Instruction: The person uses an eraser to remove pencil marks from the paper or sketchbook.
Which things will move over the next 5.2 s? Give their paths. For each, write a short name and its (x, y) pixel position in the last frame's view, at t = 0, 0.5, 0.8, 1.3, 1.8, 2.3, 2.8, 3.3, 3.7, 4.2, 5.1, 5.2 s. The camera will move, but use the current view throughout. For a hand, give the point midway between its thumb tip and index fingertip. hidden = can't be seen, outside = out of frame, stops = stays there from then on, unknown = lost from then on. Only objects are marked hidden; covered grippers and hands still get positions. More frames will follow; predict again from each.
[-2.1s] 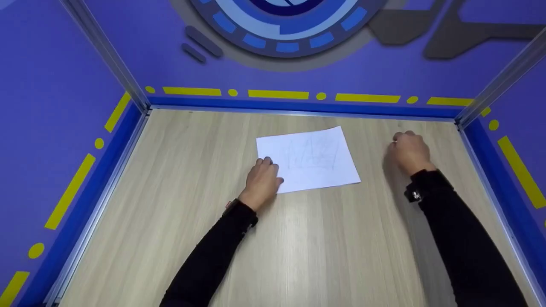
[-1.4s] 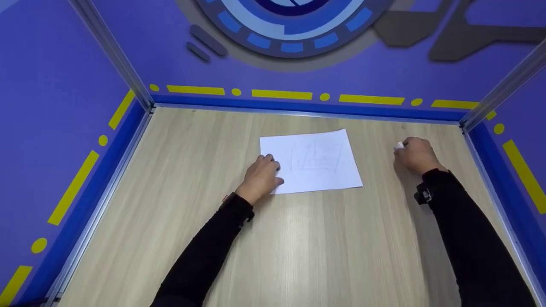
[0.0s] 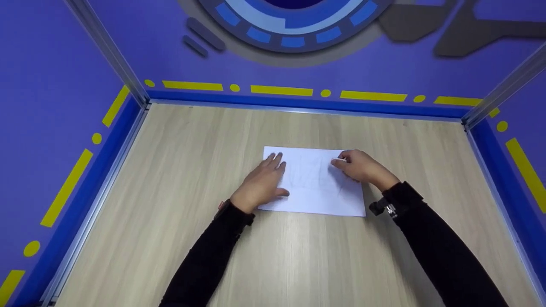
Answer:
small white eraser: (341, 159) (328, 157) (305, 159) hidden hidden hidden hidden hidden hidden hidden hidden hidden
right hand: (338, 166) (325, 167) (308, 169) (295, 168) (319, 167) (346, 168) (354, 169) (309, 163) (294, 164) (313, 164) (362, 168) (363, 168)

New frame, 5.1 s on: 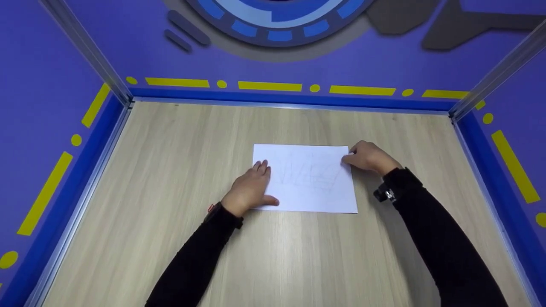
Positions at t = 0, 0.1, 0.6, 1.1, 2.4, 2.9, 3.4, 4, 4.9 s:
right hand: (353, 164) (354, 164) (331, 160) (287, 155) (322, 159) (349, 163) (348, 155) (299, 158) (316, 158)

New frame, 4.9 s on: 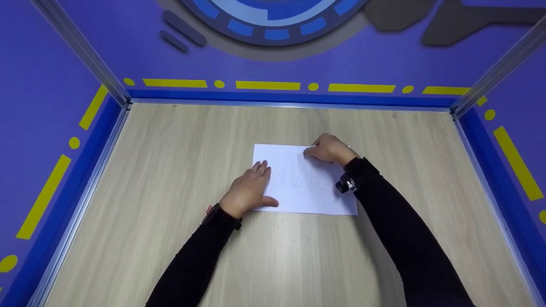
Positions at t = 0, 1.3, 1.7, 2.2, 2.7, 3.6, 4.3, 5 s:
right hand: (315, 157) (357, 161) (354, 159) (306, 163) (291, 165) (344, 166) (356, 166) (317, 156)

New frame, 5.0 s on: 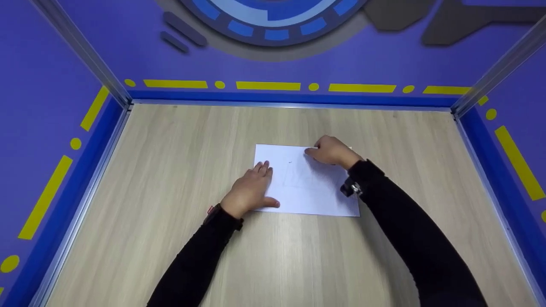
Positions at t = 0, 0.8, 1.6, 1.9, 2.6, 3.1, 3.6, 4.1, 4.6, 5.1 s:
small white eraser: hidden hidden (347, 151) (324, 156) hidden hidden hidden hidden hidden hidden
right hand: (317, 156) (329, 158) (349, 162) (324, 168) (300, 169) (326, 169) (353, 172) (358, 172) (326, 172) (295, 173)

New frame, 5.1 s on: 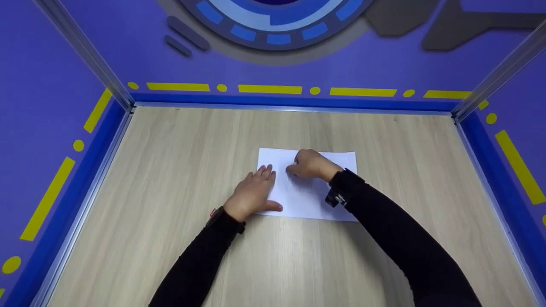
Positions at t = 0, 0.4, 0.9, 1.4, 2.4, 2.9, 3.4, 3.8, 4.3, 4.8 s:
right hand: (296, 176) (304, 175) (328, 176) (349, 176) (297, 182) (302, 185) (331, 184) (353, 189) (347, 186) (310, 175)

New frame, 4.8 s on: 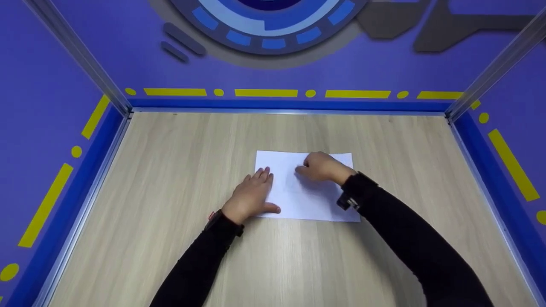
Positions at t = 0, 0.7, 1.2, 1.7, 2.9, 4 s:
right hand: (307, 177) (325, 177) (349, 179) (354, 178) (325, 179) (331, 182)

